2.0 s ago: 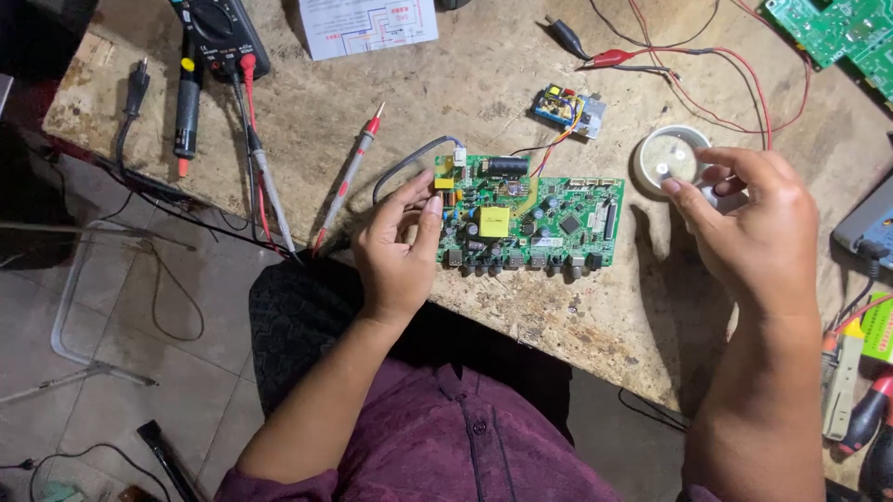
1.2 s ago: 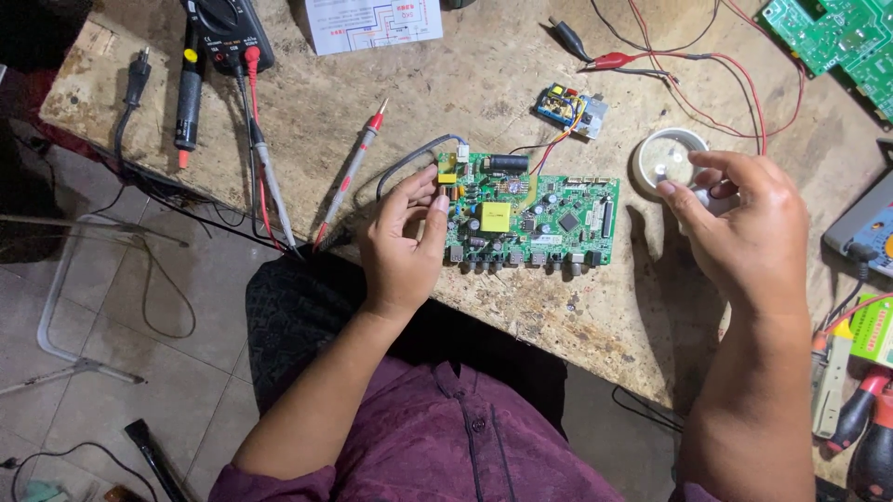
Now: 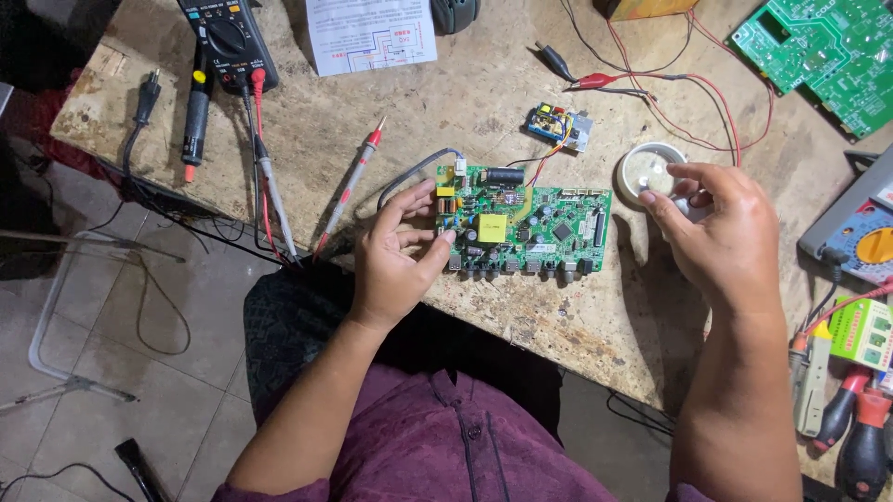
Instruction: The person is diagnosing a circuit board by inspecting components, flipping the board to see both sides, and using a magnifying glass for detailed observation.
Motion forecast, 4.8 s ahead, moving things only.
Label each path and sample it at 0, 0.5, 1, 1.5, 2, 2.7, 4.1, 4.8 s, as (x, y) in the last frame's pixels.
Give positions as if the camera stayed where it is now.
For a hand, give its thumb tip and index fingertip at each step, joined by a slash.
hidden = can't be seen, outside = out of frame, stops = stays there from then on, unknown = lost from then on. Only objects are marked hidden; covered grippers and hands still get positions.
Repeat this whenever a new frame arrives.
white magnifying glass: (677, 192) (677, 192) (681, 195) (683, 196) (679, 195) (679, 198) (686, 188) (613, 262)
right hand: (646, 198)/(668, 175) (647, 199)/(667, 176) (688, 209)/(730, 166) (658, 219)/(700, 178) (664, 214)/(692, 188) (666, 215)/(692, 194) (675, 211)/(701, 177) (617, 281)/(618, 245)

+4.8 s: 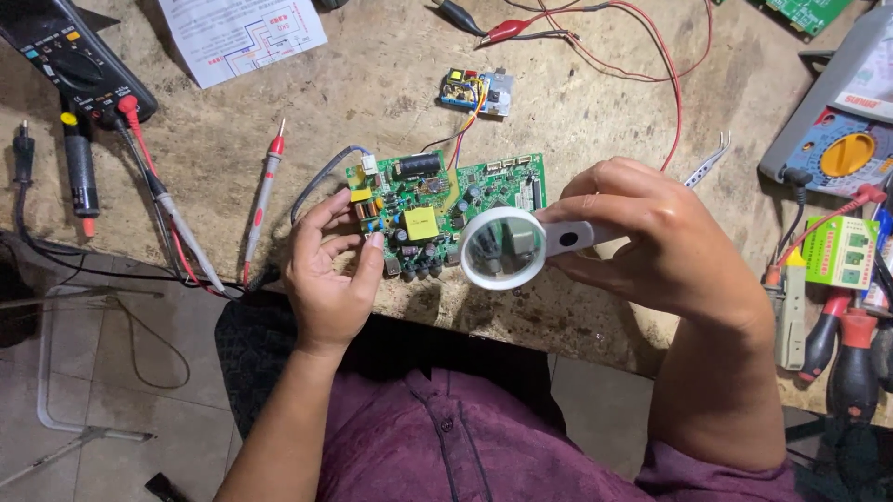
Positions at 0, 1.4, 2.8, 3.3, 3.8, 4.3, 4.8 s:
white magnifying glass: (541, 241) (567, 235) (581, 214) (588, 209) (587, 208) (580, 210) (570, 214)
right hand: (550, 261)/(543, 222) (574, 256)/(571, 216) (579, 233)/(585, 189) (584, 227)/(596, 179) (581, 225)/(597, 178) (571, 222)/(587, 187) (566, 229)/(574, 191)

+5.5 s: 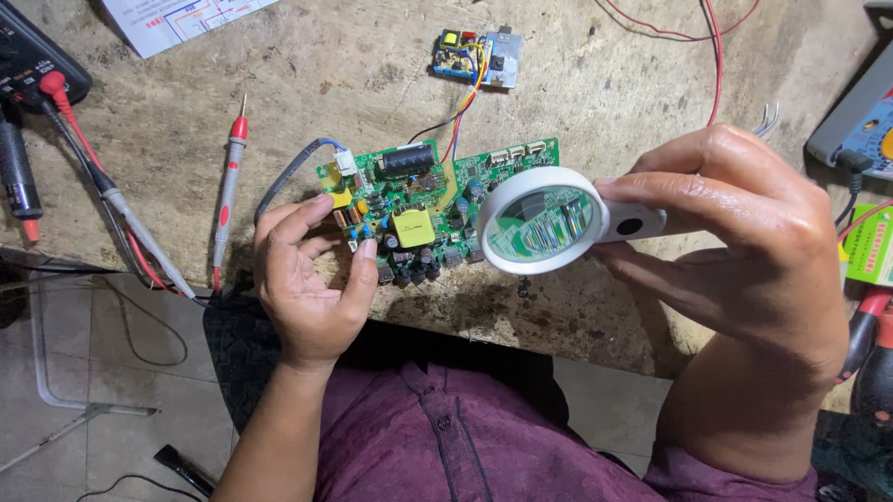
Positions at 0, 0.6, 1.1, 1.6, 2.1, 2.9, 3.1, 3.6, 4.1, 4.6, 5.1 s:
green circuit board with yellow transformer: (444, 208) (445, 215) (437, 229) (452, 219) (452, 216) (451, 229) (433, 246) (458, 290) (457, 300) (449, 309) (425, 311)
white magnifying glass: (594, 220) (666, 134) (674, 148) stops
small blue power module with wires: (476, 57) (476, 57) (476, 57) (476, 57) (476, 57) (476, 57) (476, 57) (476, 57) (426, 175) (451, 184) (434, 202)
left hand: (363, 244)/(323, 203) (363, 242)/(328, 201) (354, 257)/(326, 217) (366, 246)/(332, 204) (363, 245)/(329, 204) (358, 269)/(325, 250) (346, 270)/(321, 268) (367, 347)/(321, 343) (339, 354)/(305, 335) (349, 367)/(314, 341) (335, 359)/(291, 364)
right hand: (582, 233)/(600, 189) (656, 164)/(686, 115) (687, 179)/(734, 148) (839, 356)/(842, 351) unknown

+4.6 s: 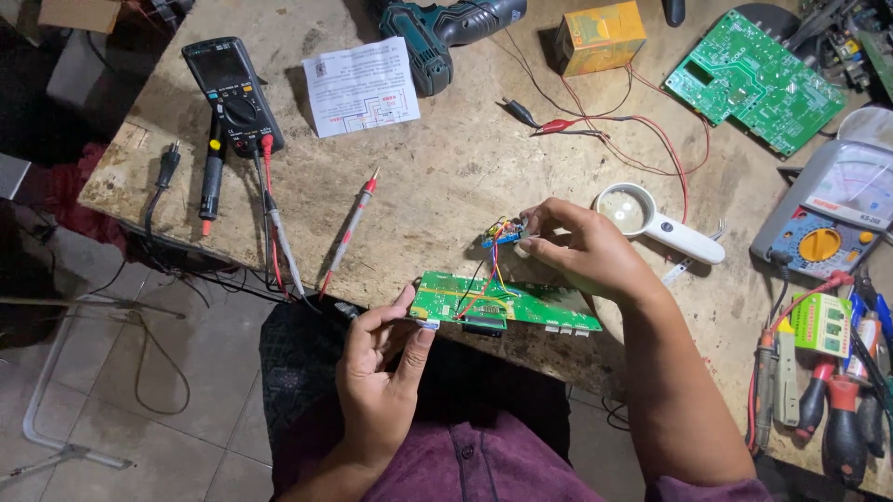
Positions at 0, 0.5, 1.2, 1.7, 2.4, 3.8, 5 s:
green circuit board with yellow transformer: (502, 305) (486, 305) (474, 272) (491, 251) (496, 247) stops
small blue power module with wires: (507, 231) (499, 233) (533, 321) (519, 327) (553, 358) stops
left hand: (426, 337)/(405, 313) (417, 329)/(385, 328) (411, 310)/(380, 313) (437, 284)/(403, 293) (442, 353)/(427, 315) (466, 284)/(466, 277) (488, 277)/(483, 274)
right hand: (524, 242)/(533, 238) (532, 239)/(538, 234) (536, 351)/(566, 356) (541, 338)/(512, 354) (565, 311)/(565, 288) (493, 298)/(503, 290) (509, 306)/(513, 290)

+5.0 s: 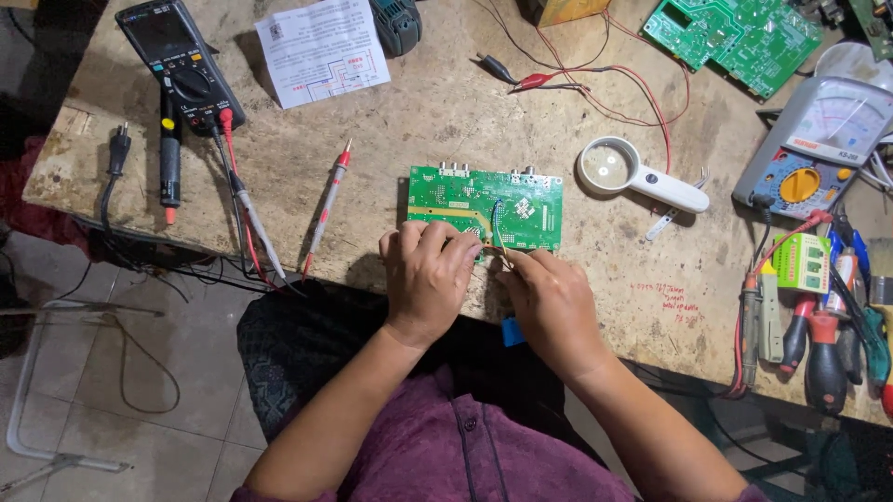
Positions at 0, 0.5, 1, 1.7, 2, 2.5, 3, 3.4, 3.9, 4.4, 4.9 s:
left hand: (478, 246)/(473, 244) (458, 259)/(453, 244) (455, 262)/(452, 247) (429, 223)/(412, 192) (432, 227)/(407, 190) (428, 233)/(405, 196) (416, 229)/(407, 199) (416, 232)/(407, 204) (407, 235)/(405, 205) stops
right hand: (501, 274)/(503, 257) (509, 270)/(511, 259) (531, 264)/(530, 251) (531, 199)/(557, 156) (501, 231)/(545, 157) (504, 257)/(546, 148) (526, 210)/(559, 144) (525, 207)/(555, 150) (556, 190)/(561, 152) (564, 187)/(561, 153) (561, 183)/(559, 154)

